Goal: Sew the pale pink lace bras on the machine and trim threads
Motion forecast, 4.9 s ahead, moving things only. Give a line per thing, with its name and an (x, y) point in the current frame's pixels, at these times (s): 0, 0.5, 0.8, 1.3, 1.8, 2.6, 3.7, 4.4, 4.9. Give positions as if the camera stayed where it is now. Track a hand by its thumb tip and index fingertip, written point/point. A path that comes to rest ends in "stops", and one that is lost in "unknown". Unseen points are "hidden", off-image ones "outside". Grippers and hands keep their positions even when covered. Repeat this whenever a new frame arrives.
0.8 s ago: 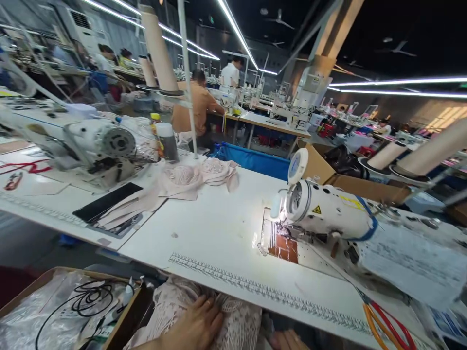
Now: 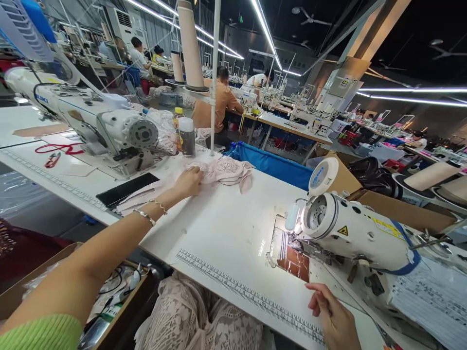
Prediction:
pale pink lace bra: (204, 172) (270, 251) (261, 272) (259, 266) (255, 267) (253, 272) (246, 282) (268, 297) (286, 297)
small black thread snips: hidden (299, 318) (270, 285) (277, 272) (267, 277) (277, 276) (260, 296) (284, 292) (296, 258)
right hand: (316, 288)/(306, 287) (272, 310)/(267, 340) (261, 277)/(255, 292) (267, 258)/(261, 265) (253, 268)/(253, 287) (262, 267)/(260, 276) (253, 285)/(259, 306) (280, 293)/(282, 306) (295, 254)/(294, 257)

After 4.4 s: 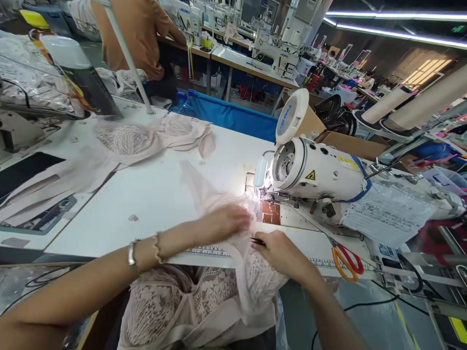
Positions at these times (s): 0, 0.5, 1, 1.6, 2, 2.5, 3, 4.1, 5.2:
pale pink lace bra: (246, 248) (262, 239) (263, 246) stops
small black thread snips: (258, 242) (268, 209) (270, 212) (262, 216) (262, 215) (264, 218) (263, 217) stops
left hand: (236, 214)/(245, 208) (255, 210)/(262, 215) (261, 224)/(264, 210) (260, 223)/(262, 207) (259, 221)/(261, 204) (252, 224)/(257, 220) (253, 220)/(253, 221) (259, 218)/(260, 210) (258, 215)/(261, 203)
right hand: (255, 245)/(257, 254) (267, 206)/(266, 209) (268, 210)/(266, 213) (265, 212)/(260, 203) (266, 211)/(261, 202) (268, 211)/(261, 205) (271, 214)/(261, 204) (264, 212)/(261, 204) (267, 213)/(260, 202)

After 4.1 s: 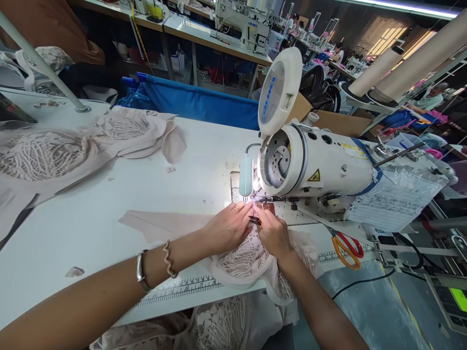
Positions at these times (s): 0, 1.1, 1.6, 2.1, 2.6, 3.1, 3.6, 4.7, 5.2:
pale pink lace bra: (257, 259) (257, 256) (258, 252) (257, 245) (253, 240) (253, 233) (254, 230) (255, 225) (252, 215)
small black thread snips: (255, 221) (254, 218) (258, 219) (267, 220) (273, 234) (263, 221) (266, 222) (272, 230) (268, 219)
left hand: (253, 226)/(253, 214) (251, 221)/(252, 205) (243, 226)/(248, 225) (249, 226)/(246, 223) (250, 225)/(253, 227) unknown
right hand: (258, 215)/(252, 206) (261, 215)/(251, 203) (268, 218)/(253, 205) (269, 220)/(260, 218) (270, 225)/(269, 229) (270, 221)/(254, 204) (269, 216)/(253, 207) (280, 220)/(258, 214) (277, 213)/(256, 206)

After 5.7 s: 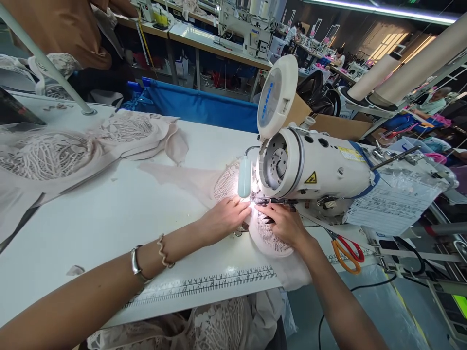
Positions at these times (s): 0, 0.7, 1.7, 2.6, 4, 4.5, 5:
pale pink lace bra: (252, 214) (253, 212) (246, 224) (241, 230) (230, 200) (226, 195) (226, 193)
left hand: (239, 212)/(249, 213) (243, 209)/(243, 214) (240, 210)/(249, 207) (251, 219)/(253, 219) (249, 216)/(246, 213) (242, 211)/(247, 214) (246, 214)/(247, 215)
right hand: (277, 219)/(254, 206) (269, 213)/(263, 208) (272, 217)/(253, 205) (269, 215)/(256, 217) (269, 216)/(252, 210) stops

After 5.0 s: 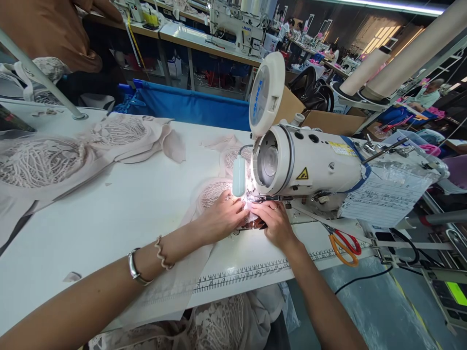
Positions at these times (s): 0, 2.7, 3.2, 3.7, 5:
pale pink lace bra: (221, 193) (222, 165) stops
pale pink lace bra: (71, 157) (65, 153) (2, 168) (208, 248) (206, 267)
small black thread snips: (262, 226) (279, 243) (277, 245) (266, 316) hidden
left hand: (243, 213)/(244, 214) (82, 156)/(72, 146) (37, 182)/(36, 183) unknown
right hand: (265, 213)/(249, 211) (288, 237)/(268, 223) (284, 244)/(266, 233) (229, 317)/outside unknown

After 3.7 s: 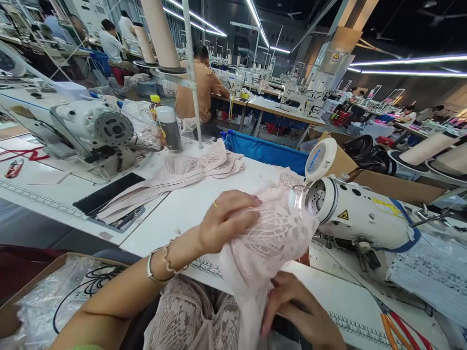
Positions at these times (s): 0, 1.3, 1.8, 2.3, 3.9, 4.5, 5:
pale pink lace bra: (266, 238) (255, 258) (257, 249) (251, 261) (287, 269) (286, 278) (285, 276)
small black thread snips: (298, 306) hidden (266, 262) hidden (295, 242) (294, 248) (288, 247)

